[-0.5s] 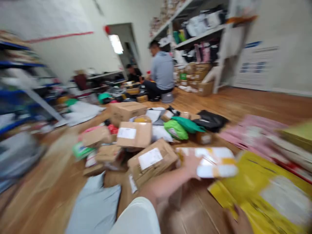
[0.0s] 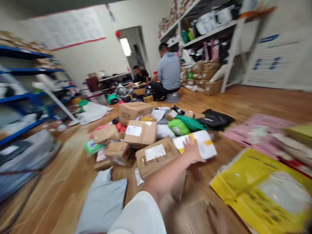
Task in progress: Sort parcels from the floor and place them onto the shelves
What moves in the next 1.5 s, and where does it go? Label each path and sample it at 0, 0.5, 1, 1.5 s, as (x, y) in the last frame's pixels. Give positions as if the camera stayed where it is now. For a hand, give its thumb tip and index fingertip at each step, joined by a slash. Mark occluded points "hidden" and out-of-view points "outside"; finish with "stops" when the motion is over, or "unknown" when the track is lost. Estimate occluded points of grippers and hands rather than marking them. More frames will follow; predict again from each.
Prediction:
white foam box with yellow tape: (195, 146) (207, 147) (221, 161) (231, 171)
left hand: (233, 172)/(218, 143) (204, 147)/(192, 137) (216, 160)/(207, 150) (237, 178)/(229, 161)

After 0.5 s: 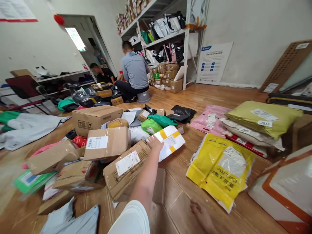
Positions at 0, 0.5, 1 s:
white foam box with yellow tape: (167, 142) (179, 151) (186, 156)
left hand: (165, 143)/(153, 136) (175, 152)/(167, 144) (191, 161)/(184, 148)
right hand: (191, 203)/(191, 200) (191, 190)/(186, 192) (187, 177)/(183, 178)

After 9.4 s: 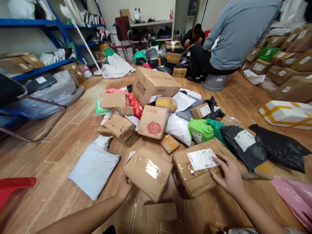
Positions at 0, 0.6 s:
right hand: (213, 171)/(214, 158) (196, 197)/(183, 160)

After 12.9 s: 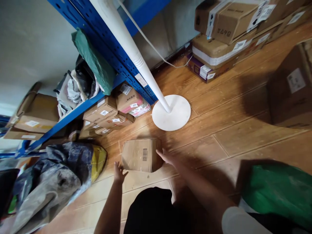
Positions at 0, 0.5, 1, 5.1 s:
taped cardboard box with white label: (141, 155) (170, 137) (203, 147) hidden
left hand: (119, 159)/(122, 161) (147, 153)/(140, 147) (166, 130)/(169, 133) unknown
right hand: (155, 153)/(159, 146) (191, 158)/(190, 143) (237, 180)/(232, 163) unknown

